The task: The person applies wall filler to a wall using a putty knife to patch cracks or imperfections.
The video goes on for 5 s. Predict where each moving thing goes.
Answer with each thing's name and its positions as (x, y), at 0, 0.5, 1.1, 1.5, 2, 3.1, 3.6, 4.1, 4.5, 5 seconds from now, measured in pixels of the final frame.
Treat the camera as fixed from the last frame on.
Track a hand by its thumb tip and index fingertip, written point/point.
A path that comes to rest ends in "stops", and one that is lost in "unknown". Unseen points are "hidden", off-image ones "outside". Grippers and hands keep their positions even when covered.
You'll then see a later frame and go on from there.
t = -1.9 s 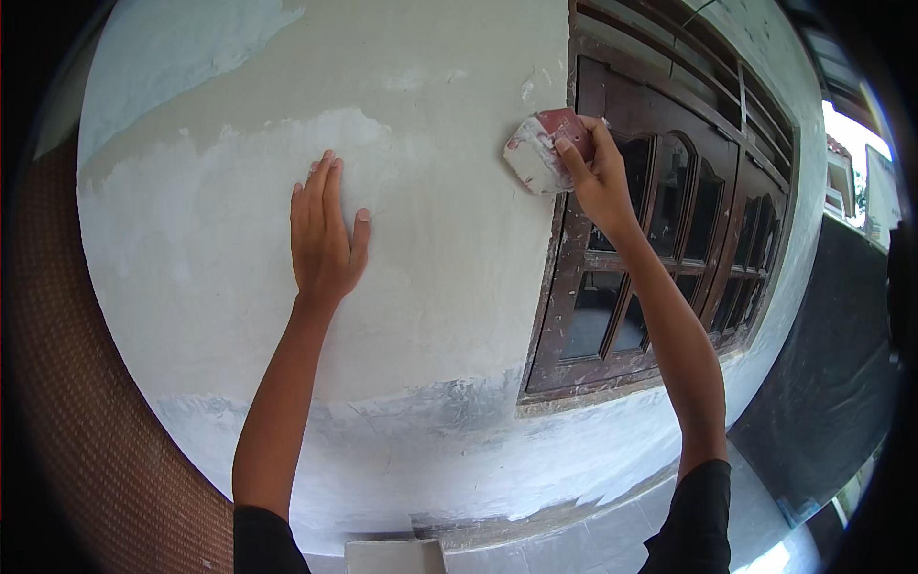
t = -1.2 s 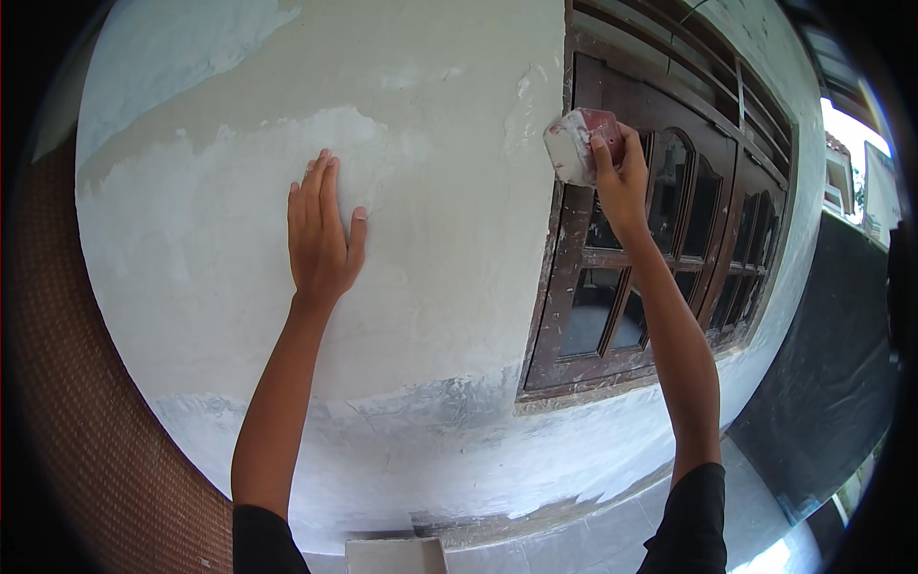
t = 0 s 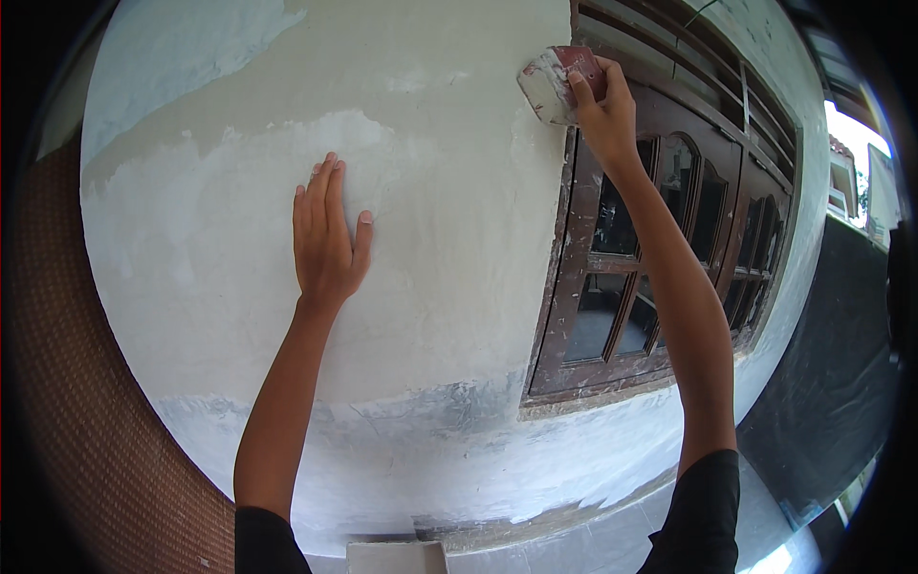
red plastic putty knife: (561, 85) (598, 70) (593, 77) (607, 79) (572, 106) (579, 168) (583, 190) (591, 196) (577, 197) (609, 184)
right hand: (579, 74)/(591, 63) (607, 61)/(620, 58) (604, 68)/(617, 64) (608, 70)/(621, 69) (597, 94)/(608, 87) (590, 163)/(596, 156) (600, 185)/(602, 177) (601, 192)/(600, 185) (597, 191)/(600, 184) (613, 182)/(622, 177)

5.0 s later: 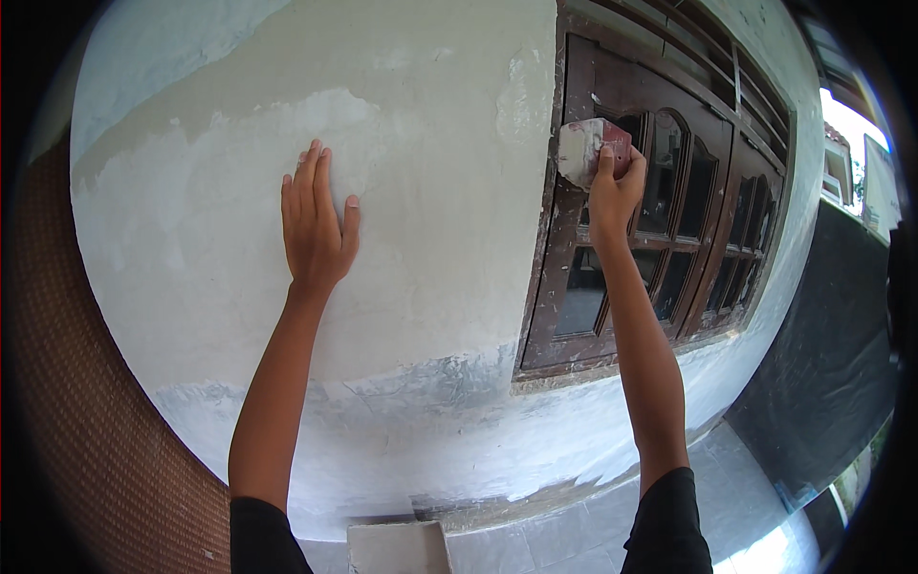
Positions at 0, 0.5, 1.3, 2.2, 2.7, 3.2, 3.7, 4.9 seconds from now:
red plastic putty knife: (594, 152) (537, 135) (582, 108) (548, 154) (592, 167) (551, 136) (576, 128) (455, 476)
right hand: (598, 150)/(606, 144) (574, 123)/(583, 115) (577, 103)/(587, 98) (569, 143)/(577, 134) (602, 166)/(607, 162) (570, 129)/(580, 121) (585, 131)/(594, 130) (469, 473)/(462, 468)

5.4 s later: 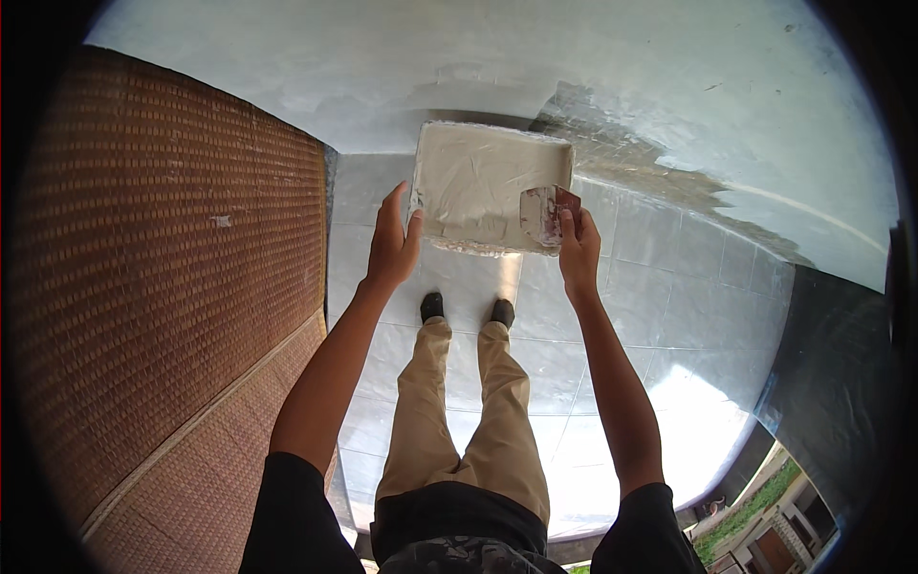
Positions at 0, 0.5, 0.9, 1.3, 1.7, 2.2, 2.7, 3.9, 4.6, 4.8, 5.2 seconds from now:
red plastic putty knife: (549, 215) (481, 223) (451, 224) (442, 233) (440, 226) (450, 225) (476, 226) (696, 42) hidden hidden hidden
left hand: (417, 213)/(404, 183) (416, 232)/(401, 210) (419, 222)/(402, 197) (419, 219)/(405, 196) (417, 221)/(405, 198) (417, 223)/(405, 200) (424, 230)/(412, 206) outside unknown
right hand: (565, 211)/(558, 209) (489, 225)/(485, 217) (460, 225)/(456, 219) (451, 235)/(444, 228) (450, 223)/(441, 218) (462, 223)/(453, 215) (486, 221)/(478, 212) (736, 84)/(710, 50) unknown

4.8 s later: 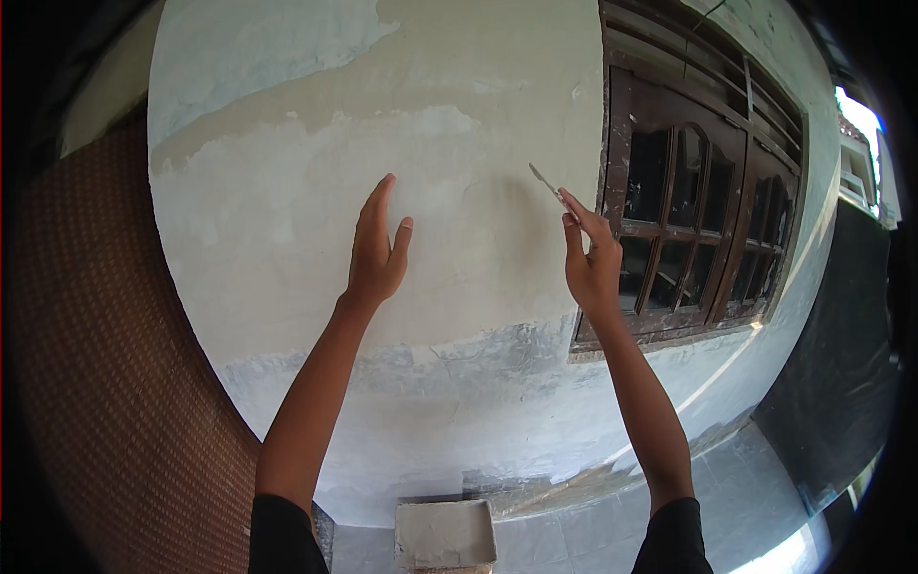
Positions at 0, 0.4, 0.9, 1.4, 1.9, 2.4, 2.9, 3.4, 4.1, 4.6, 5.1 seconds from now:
red plastic putty knife: (554, 192) (562, 134) (543, 122) (543, 175) (568, 156) (569, 107) (568, 116) (602, 124) (570, 112) (595, 93) (600, 107)
right hand: (567, 220)/(562, 193) (565, 157)/(561, 127) (545, 150)/(539, 125) (548, 198)/(536, 176) (569, 159)/(574, 146) (580, 98)/(597, 96) (581, 109)/(596, 104) (609, 117)/(621, 115) (584, 107)/(595, 97) (613, 88)/(625, 86) (610, 98)/(623, 91)

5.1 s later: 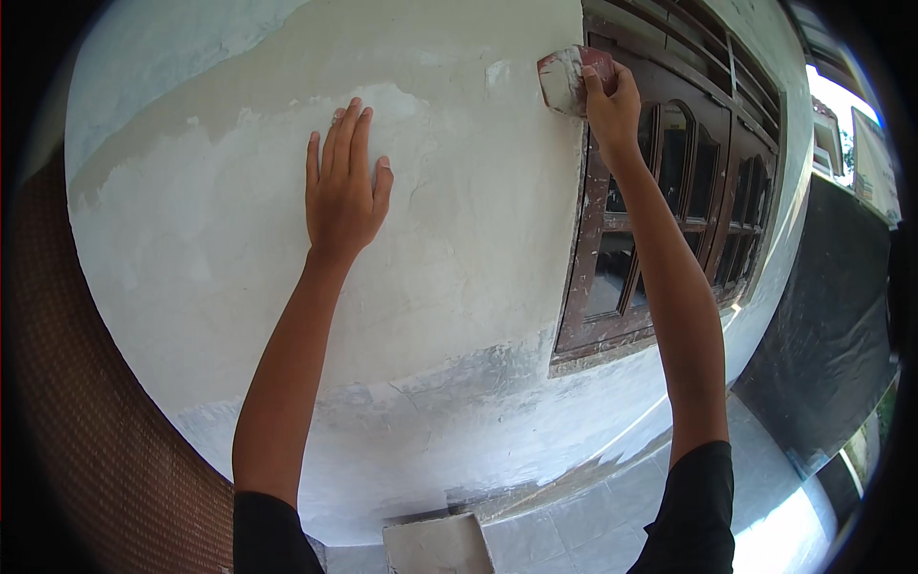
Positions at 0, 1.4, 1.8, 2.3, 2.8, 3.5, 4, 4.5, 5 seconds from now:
red plastic putty knife: (577, 80) (619, 110) (601, 119) (618, 106) (561, 102) (580, 121) (612, 135) (586, 157) (571, 170)
right hand: (591, 69)/(604, 62) (628, 106)/(633, 106) (620, 114)/(627, 111) (618, 97)/(625, 98) (592, 92)/(605, 91) (597, 111)/(605, 108) (618, 133)/(624, 132) (594, 151)/(602, 147) (597, 163)/(602, 156)

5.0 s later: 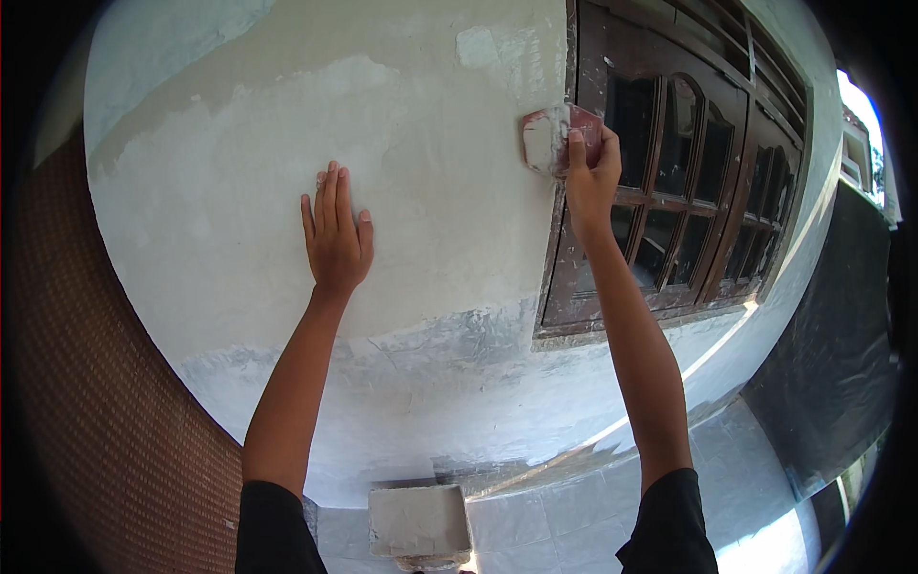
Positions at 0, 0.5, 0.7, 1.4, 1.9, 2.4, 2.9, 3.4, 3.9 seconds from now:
red plastic putty knife: (562, 139) (600, 123) (544, 119) (550, 77) (532, 37) (580, 61) (576, 58) (551, 89) (606, 94)
right hand: (588, 132)/(597, 126) (601, 116)/(611, 116) (570, 112)/(579, 105) (566, 68)/(582, 66) (542, 29)/(560, 27) (579, 49)/(593, 49) (589, 53)/(607, 54) (570, 77)/(588, 72) (608, 84)/(621, 87)

